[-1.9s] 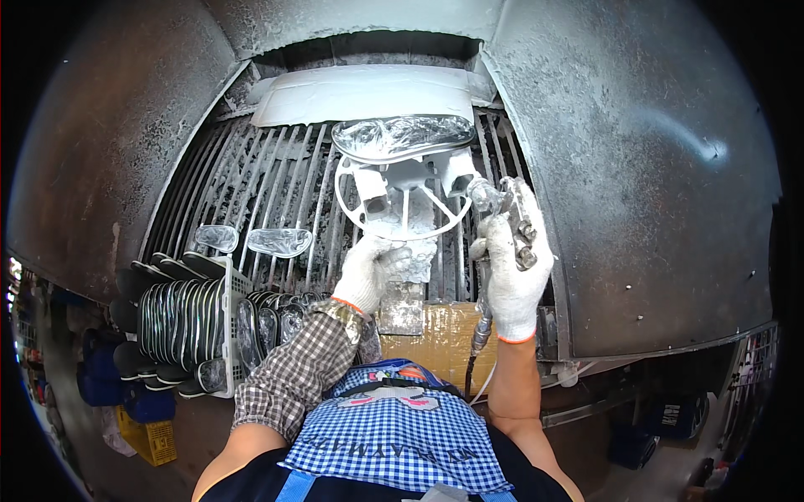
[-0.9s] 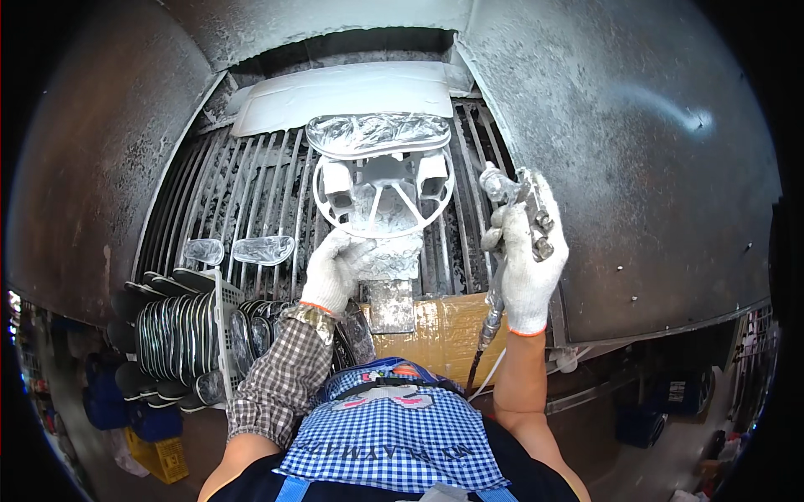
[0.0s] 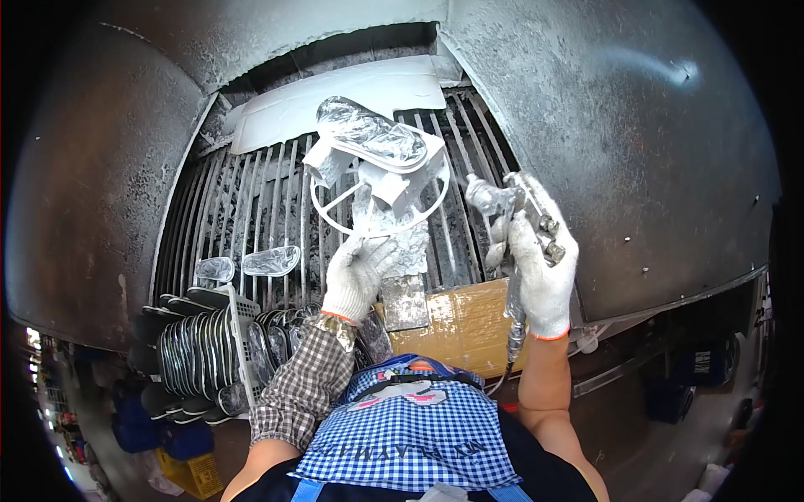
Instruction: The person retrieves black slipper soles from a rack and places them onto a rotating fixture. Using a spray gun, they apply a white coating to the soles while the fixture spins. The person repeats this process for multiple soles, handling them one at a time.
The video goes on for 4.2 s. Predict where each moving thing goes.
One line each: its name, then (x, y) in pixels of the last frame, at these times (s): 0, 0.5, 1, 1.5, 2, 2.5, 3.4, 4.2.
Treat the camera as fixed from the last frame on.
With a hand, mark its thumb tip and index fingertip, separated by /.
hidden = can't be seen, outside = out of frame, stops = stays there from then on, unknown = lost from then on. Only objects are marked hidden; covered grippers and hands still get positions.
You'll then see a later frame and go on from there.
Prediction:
metal spray gun: (513, 210) (503, 211) (480, 199) (473, 186) (476, 180) (439, 187) (466, 178) (525, 187)
left hand: (354, 239)/(371, 230) (320, 235)/(340, 221) (294, 221)/(310, 213) (279, 206)/(294, 200) (272, 190)/(288, 184) (309, 215)/(320, 217) (323, 231)/(351, 222) (296, 226)/(320, 218)
right hand: (513, 220)/(518, 180) (498, 228)/(501, 186) (472, 217)/(476, 177) (467, 196)/(473, 159) (469, 193)/(478, 157) (433, 205)/(440, 162) (456, 197)/(465, 159) (515, 201)/(522, 164)

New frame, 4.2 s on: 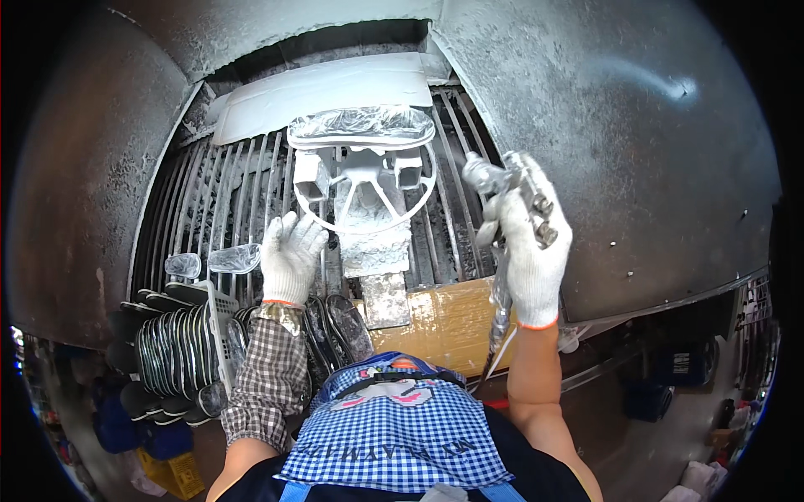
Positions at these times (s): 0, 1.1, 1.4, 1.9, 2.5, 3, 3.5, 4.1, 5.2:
metal spray gun: (513, 187) (510, 210) (481, 217) (481, 202) (467, 237) (472, 275) (509, 268) (521, 245) (506, 296)
film-covered black slipper sole: (361, 127) (361, 132) (359, 134) (357, 137) (356, 145) (350, 145) (360, 138) (348, 136) (317, 158)
left hand: (275, 220)/(299, 212) (279, 220)/(302, 213) (262, 210)/(284, 203) (260, 193)/(280, 188) (261, 195)/(278, 189) (266, 191)/(283, 191) (326, 224)/(339, 225) (359, 235)/(378, 235) (328, 156)/(328, 150)
right hand: (502, 200)/(510, 163) (504, 226)/(507, 184) (478, 235)/(478, 188) (478, 212)/(480, 174) (465, 255)/(468, 207) (464, 300)/(470, 244) (507, 279)/(515, 246) (526, 264)/(533, 221) (505, 298)/(513, 273)

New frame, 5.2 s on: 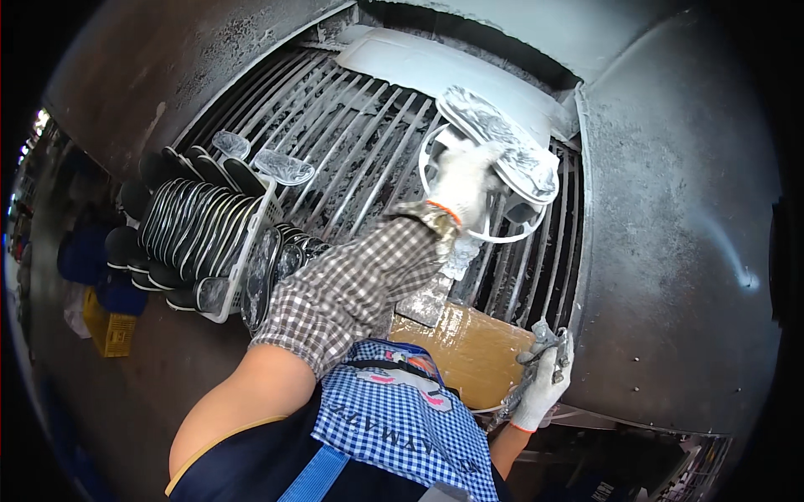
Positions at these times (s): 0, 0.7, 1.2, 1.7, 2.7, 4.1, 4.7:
metal spray gun: (550, 348) (530, 340) (523, 339) (530, 341) (543, 357) (542, 350) (540, 348)
film-covered black slipper sole: (499, 141) (358, 202) (356, 191) (353, 185) stops
film-covered black slipper sole: (382, 305) (382, 305) (382, 305) (382, 305) (524, 131) (516, 139) (514, 137)
left hand: (500, 145)/(499, 139) (354, 205)/(359, 199) (358, 187)/(358, 190) (382, 272)/(379, 261) (477, 78)/(481, 73) (514, 162)/(508, 134) (488, 147)/(512, 139)
right hand: (552, 349)/(564, 332) (527, 338)/(540, 321) (522, 339)/(532, 325) (526, 347)/(539, 329) (541, 358)/(553, 344) (536, 352)/(549, 337) (534, 351)/(548, 335)

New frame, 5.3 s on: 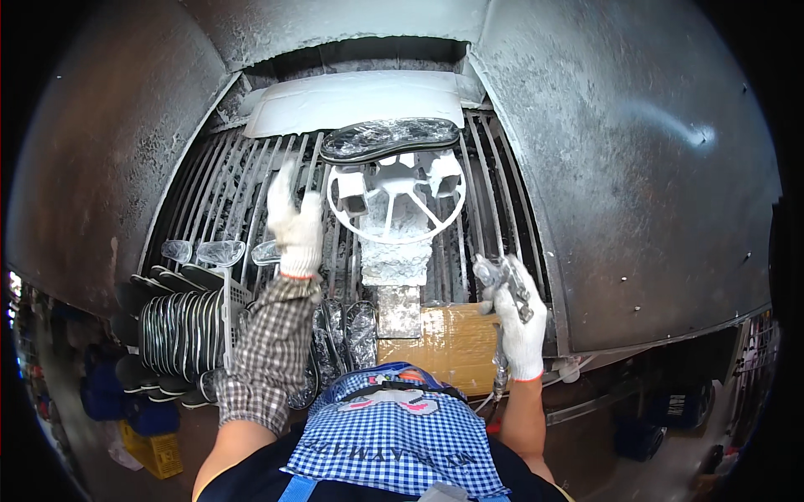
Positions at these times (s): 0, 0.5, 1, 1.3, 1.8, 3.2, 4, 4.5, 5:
metal spray gun: (505, 280) (422, 226) (451, 206) (467, 206) (479, 204) (530, 221) (521, 242) (511, 229) (507, 208)
left hand: (310, 194)/(296, 163) (380, 249)/(389, 229) (383, 251)/(395, 236) (388, 246)/(399, 231) (384, 244)/(399, 231) (334, 238)/(349, 224) (340, 237)/(356, 224) (315, 217)/(327, 208) (302, 199)/(314, 192)
right hand: (499, 292)/(508, 263) (420, 251)/(421, 203) (443, 226)/(453, 187) (458, 222)/(474, 182) (468, 221)/(481, 187) (531, 226)/(539, 195) (523, 249)/(529, 213) (501, 248)/(506, 208) (501, 222)/(508, 190)

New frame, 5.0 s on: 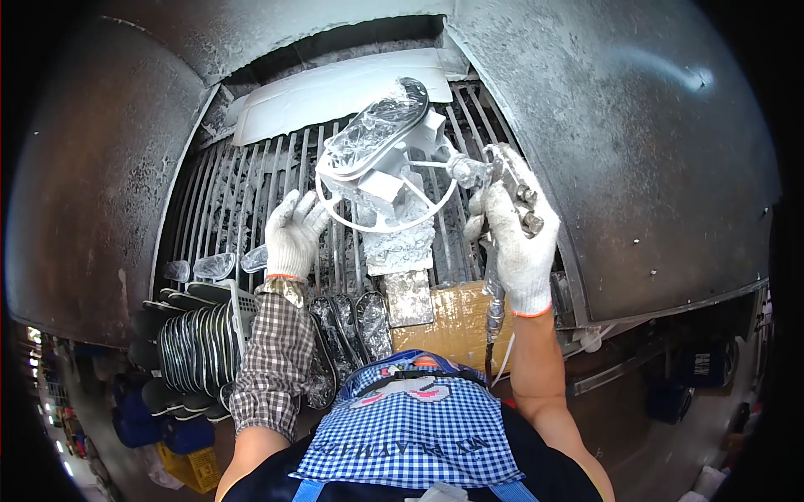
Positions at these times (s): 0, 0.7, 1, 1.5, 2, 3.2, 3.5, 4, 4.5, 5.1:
metal spray gun: (495, 178) (458, 187) (481, 185) (512, 186) (528, 200) (509, 216) (477, 209) (484, 176) (487, 184) (493, 248)
left hand: (288, 201)/(300, 192) (350, 238)/(362, 218) (345, 236)/(360, 218) (323, 233)/(340, 217) (320, 230)/(333, 218) (320, 236)/(333, 223) (325, 242)/(338, 231) (335, 247)/(350, 233) (333, 237)/(350, 220) (356, 197)/(373, 192)
right hand: (489, 195)/(494, 158) (452, 210)/(459, 168) (471, 202)/(479, 161) (502, 197)/(511, 161) (521, 213)/(530, 175) (508, 235)/(511, 190) (471, 230)/(471, 183) (478, 187)/(483, 153) (478, 199)/(492, 157) (487, 262)/(496, 227)

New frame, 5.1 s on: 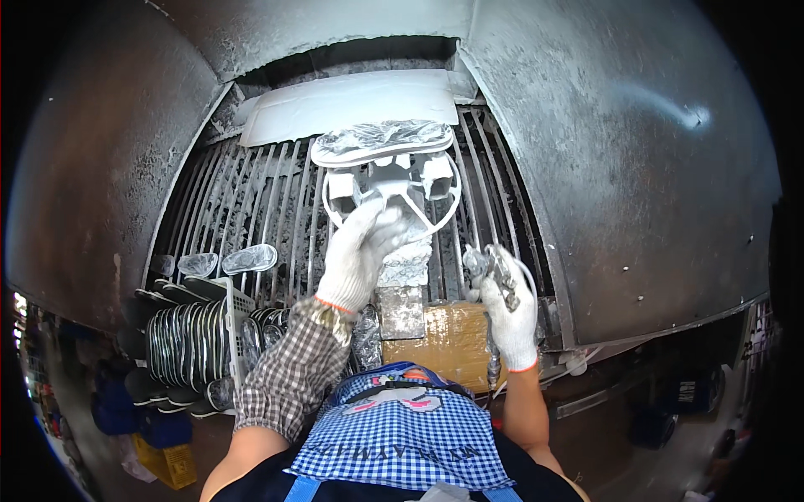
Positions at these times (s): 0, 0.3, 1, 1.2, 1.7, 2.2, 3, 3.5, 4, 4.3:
metal spray gun: (491, 269) (506, 302) (496, 314) (493, 316) (492, 317) (485, 318) (497, 319) (523, 320) stops
film-covered black slipper sole: (382, 142) (381, 142) (272, 163) (248, 194) (312, 251) (308, 239) stops
film-covered black slipper sole: (367, 340) (367, 340) (367, 340) (367, 340) (367, 340) (367, 340) (376, 338) (428, 232) (386, 133) (384, 136)
left hand: (365, 209)/(380, 206) (383, 150)/(389, 155) (272, 163)/(278, 152) (250, 198)/(255, 191) (311, 247)/(318, 240) (341, 268)/(341, 270) (377, 321)/(378, 306) (382, 206)/(378, 177) (327, 124)/(327, 108) (331, 126)/(324, 114)
right hand: (485, 281)/(495, 249) (499, 308)/(508, 284) (493, 322)/(500, 300) (488, 323)/(496, 298) (484, 324)/(492, 303) (478, 323)/(485, 302) (490, 325)/(499, 303) (517, 323)/(527, 304) (512, 322)/(522, 303) (510, 323)/(522, 303)

